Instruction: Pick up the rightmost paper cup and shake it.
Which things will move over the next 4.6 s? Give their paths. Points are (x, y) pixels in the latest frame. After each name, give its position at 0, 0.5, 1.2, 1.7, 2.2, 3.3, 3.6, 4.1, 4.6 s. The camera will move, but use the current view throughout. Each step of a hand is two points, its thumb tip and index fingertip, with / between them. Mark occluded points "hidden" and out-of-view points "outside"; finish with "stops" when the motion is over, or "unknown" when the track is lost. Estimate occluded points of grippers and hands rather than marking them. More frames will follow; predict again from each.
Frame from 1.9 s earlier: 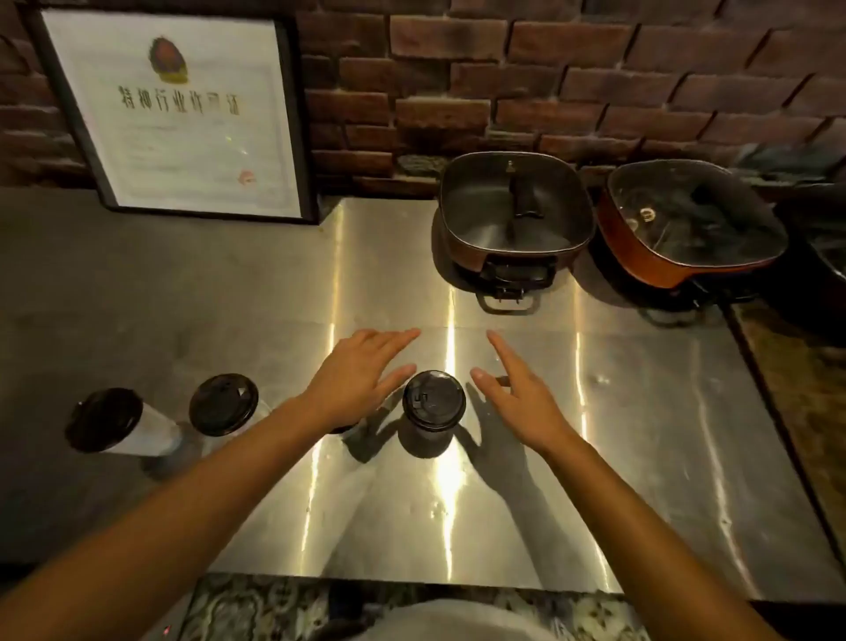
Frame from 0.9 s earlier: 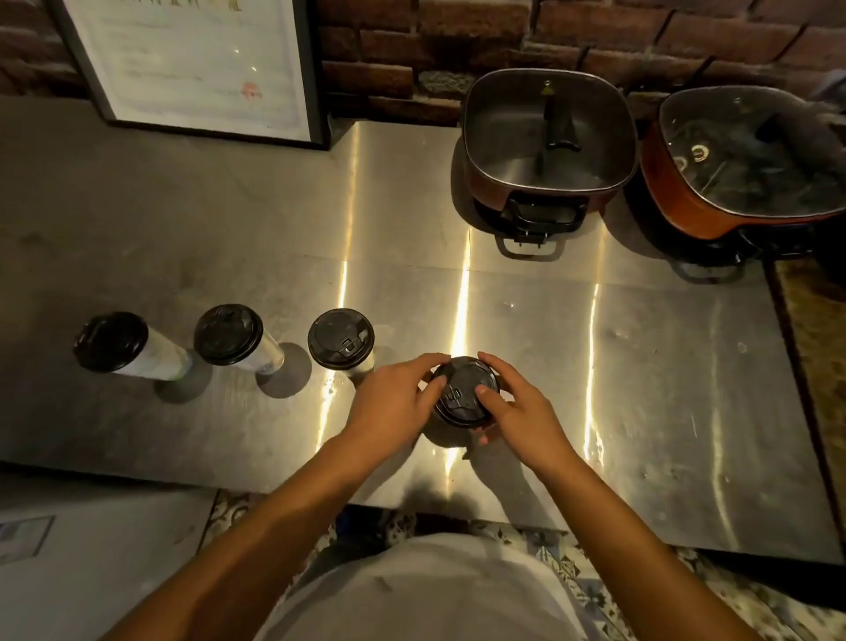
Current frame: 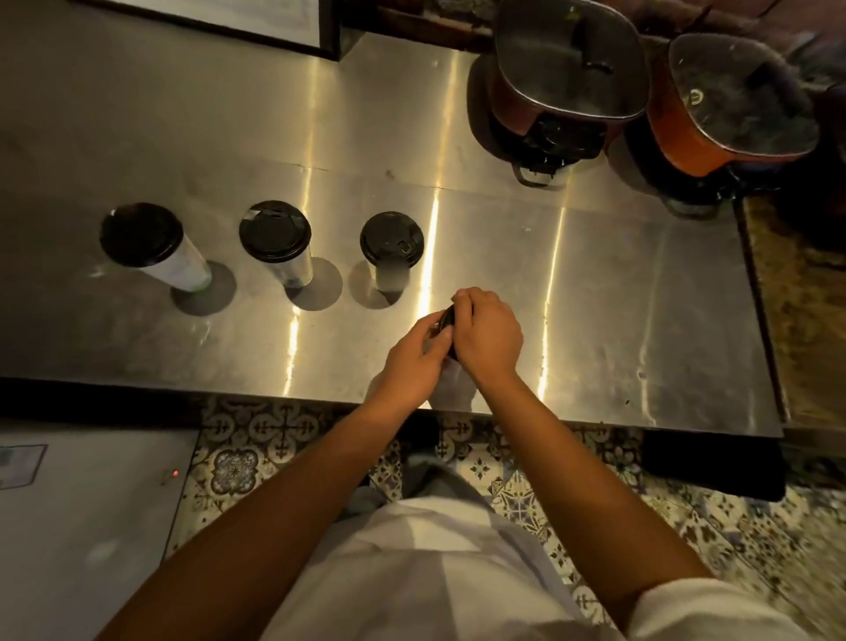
white paper cup with black lid: (453, 330) (458, 339) (458, 337) (483, 329) (472, 298) (466, 266) (484, 274) (464, 280) (556, 234)
left hand: (452, 323)/(449, 308) (450, 326)/(449, 309) (449, 327)/(446, 310) (442, 326)/(457, 308) (436, 285)/(437, 262) (424, 229)/(427, 224) (475, 280)/(467, 227) (434, 232)/(431, 239) (559, 225)/(538, 191)
right hand: (467, 292)/(457, 300) (462, 289)/(453, 311) (466, 288)/(461, 311) (486, 272)/(496, 267) (536, 238)/(494, 253) (537, 218)/(515, 195) (535, 221)/(486, 237) (541, 248)/(520, 216) (604, 180)/(582, 164)

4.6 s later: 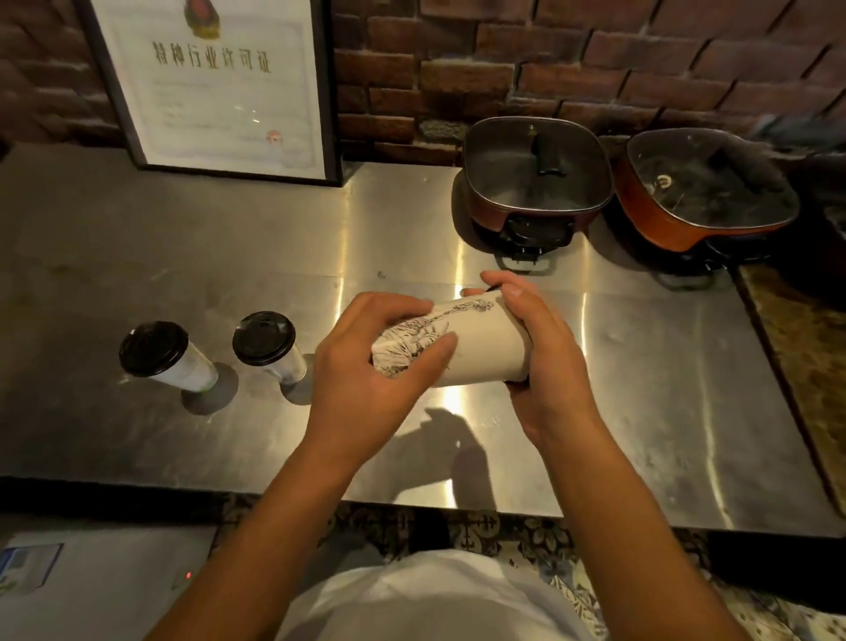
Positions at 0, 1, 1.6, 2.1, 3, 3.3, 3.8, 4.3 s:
white paper cup with black lid: (453, 341) (446, 306) (439, 315) (437, 335) (470, 351) (506, 353) (511, 373) (506, 370)
left hand: (445, 336)/(429, 307) (415, 268)/(412, 263) (399, 274)/(408, 283) (396, 300)/(415, 300) (451, 325)/(450, 291) (488, 338)/(503, 320) (496, 361)/(513, 345) (481, 359)/(479, 328)
right hand: (502, 288)/(486, 274) (501, 264)/(489, 237) (489, 288)/(485, 244) (481, 301)/(475, 259) (506, 342)/(505, 303) (534, 346)/(523, 319) (535, 371)/(530, 347) (538, 347)/(537, 324)

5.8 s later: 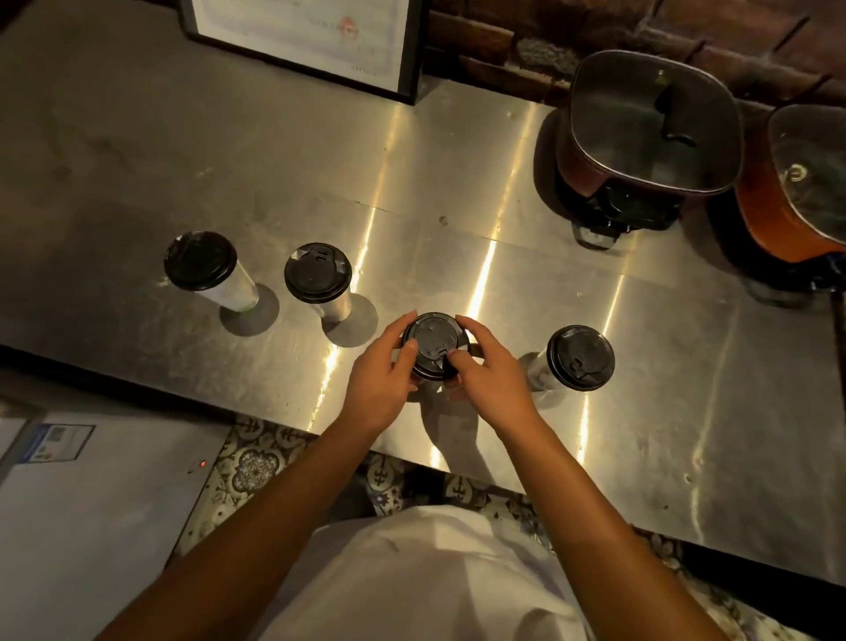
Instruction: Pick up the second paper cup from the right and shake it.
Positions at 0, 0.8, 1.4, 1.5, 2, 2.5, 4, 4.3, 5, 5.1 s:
white paper cup with black lid: (435, 349) (416, 363) (414, 364) (414, 365) (414, 360) (395, 309) (525, 277) (539, 273) (498, 260) (470, 250)
left hand: (409, 341)/(410, 312) (399, 349)/(406, 322) (394, 350)/(403, 323) (396, 352)/(403, 323) (396, 344)/(406, 316) (371, 324)/(380, 266) (533, 284)/(502, 207) (521, 224)/(510, 203) (452, 216)/(459, 210) (408, 191)/(426, 191)
right hand: (456, 349)/(456, 315) (436, 321)/(423, 334) (431, 318)/(419, 341) (426, 316)/(420, 339) (430, 311)/(433, 333) (460, 272)/(438, 282) (613, 245)/(604, 203) (635, 239)/(639, 202) (599, 192)/(559, 183) (569, 199)/(555, 166)

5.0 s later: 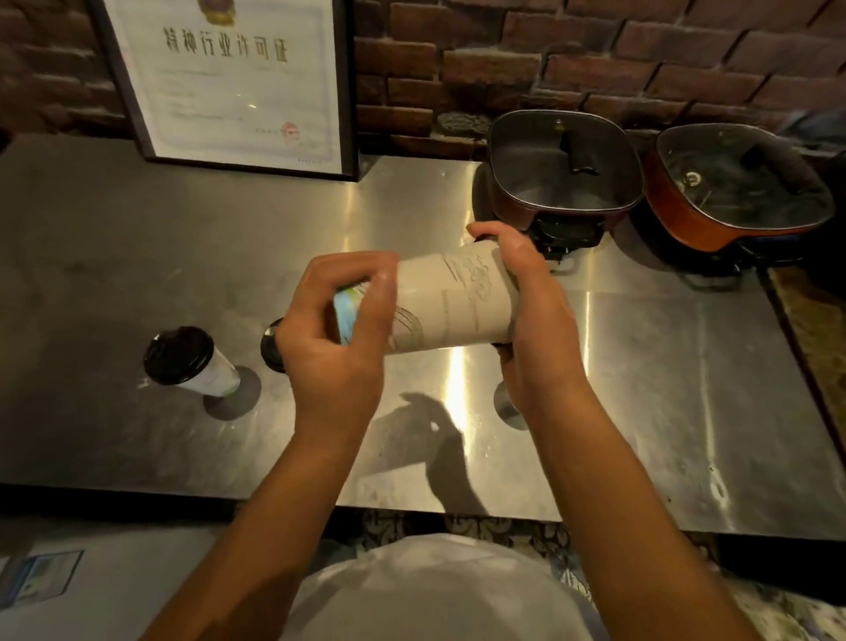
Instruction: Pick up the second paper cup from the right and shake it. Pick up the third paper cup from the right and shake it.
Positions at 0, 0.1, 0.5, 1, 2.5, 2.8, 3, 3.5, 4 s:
white paper cup with black lid: (430, 300) (407, 297) (412, 291) (411, 309) (452, 331) (447, 355) (450, 363) stops
left hand: (384, 272)/(389, 266) (348, 259)/(361, 257) (391, 287)/(379, 239) (373, 267)/(383, 269) (439, 317)/(437, 278) (429, 350)/(432, 315) (430, 360)/(438, 325) (437, 358)/(442, 329) (321, 318)/(328, 296)
right hand: (498, 232)/(469, 230) (474, 242)/(459, 219) (466, 238)/(430, 251) (473, 271)/(467, 240) (472, 324)/(487, 291) (458, 358)/(464, 326) (458, 368)/(461, 336) (459, 364)/(465, 336) (429, 328)/(438, 290)

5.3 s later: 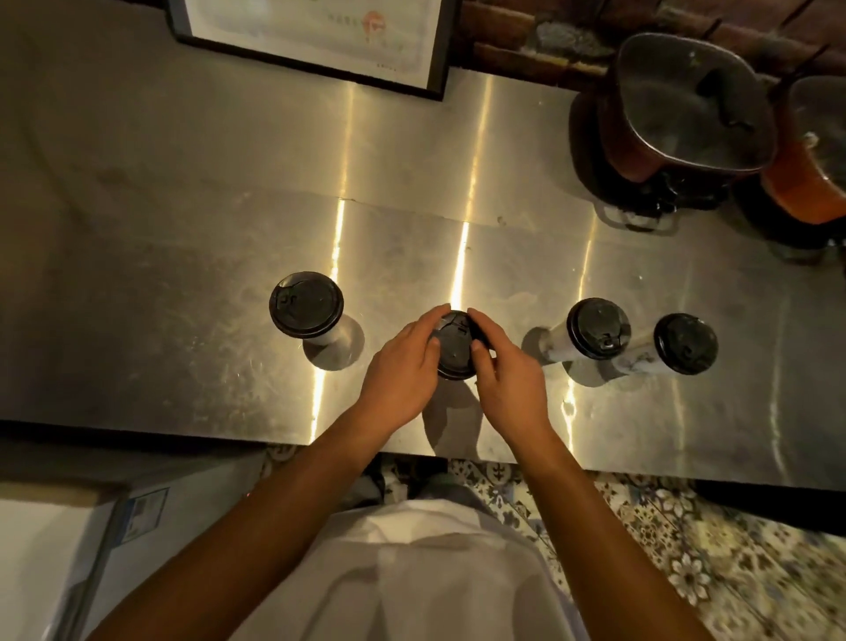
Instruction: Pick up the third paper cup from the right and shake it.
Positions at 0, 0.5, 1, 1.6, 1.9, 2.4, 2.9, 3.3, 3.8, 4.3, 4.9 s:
white paper cup with black lid: (455, 348) (439, 367) (438, 361) (445, 363) (440, 361) (444, 358) (475, 287) (468, 310) (431, 315) (449, 324) (438, 315)
left hand: (432, 335)/(446, 302) (433, 362)/(432, 331) (429, 364)/(428, 331) (431, 360)/(431, 326) (429, 365)/(428, 331) (407, 351)/(428, 345) (420, 299)/(394, 236) (461, 342)/(451, 270) (412, 284)/(388, 276) (458, 343)/(442, 280) (434, 323)/(409, 257)
right hand: (481, 341)/(474, 309) (450, 321)/(438, 320) (446, 322)/(433, 322) (443, 316)/(439, 336) (443, 321)/(437, 334) (439, 315)/(447, 322) (575, 215)/(520, 208) (545, 237)/(485, 239) (507, 265)/(491, 228) (513, 269)/(471, 254) (515, 271)/(492, 233)

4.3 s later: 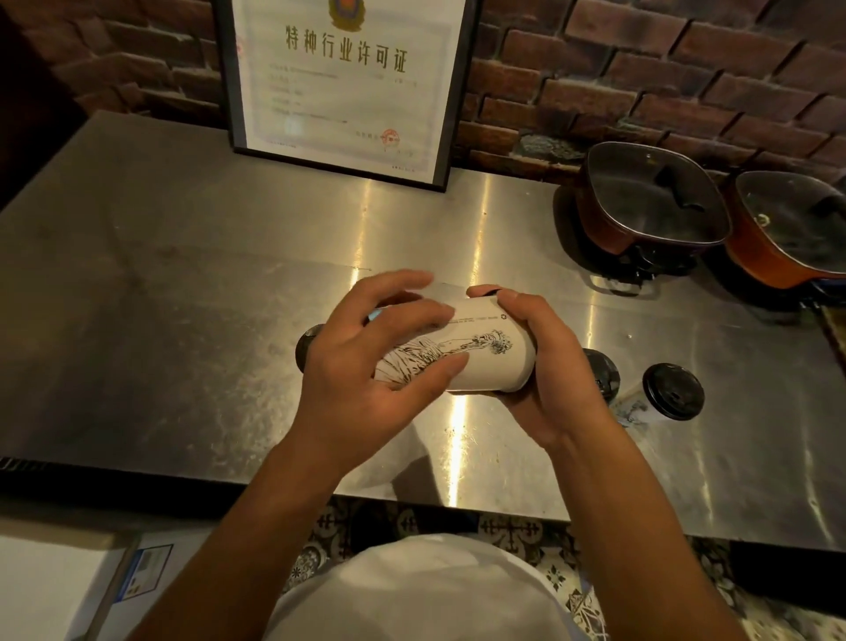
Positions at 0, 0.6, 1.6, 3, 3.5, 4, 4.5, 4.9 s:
white paper cup with black lid: (449, 345) (440, 337) (454, 347) (447, 330) (439, 341) (430, 350) (439, 339) (439, 332)
left hand: (455, 350)/(442, 303) (436, 331)/(418, 286) (459, 364)/(449, 319) (435, 334)/(418, 288) (432, 331)/(415, 279) (387, 308)/(404, 318) (394, 324)/(405, 311) (395, 317)/(394, 305)
right hand: (496, 298)/(466, 293) (498, 299)/(481, 275) (490, 297)/(458, 305) (503, 289)/(484, 280) (493, 302)/(474, 286) (472, 332)/(474, 283) (489, 316)/(486, 280) (480, 331)/(492, 279)

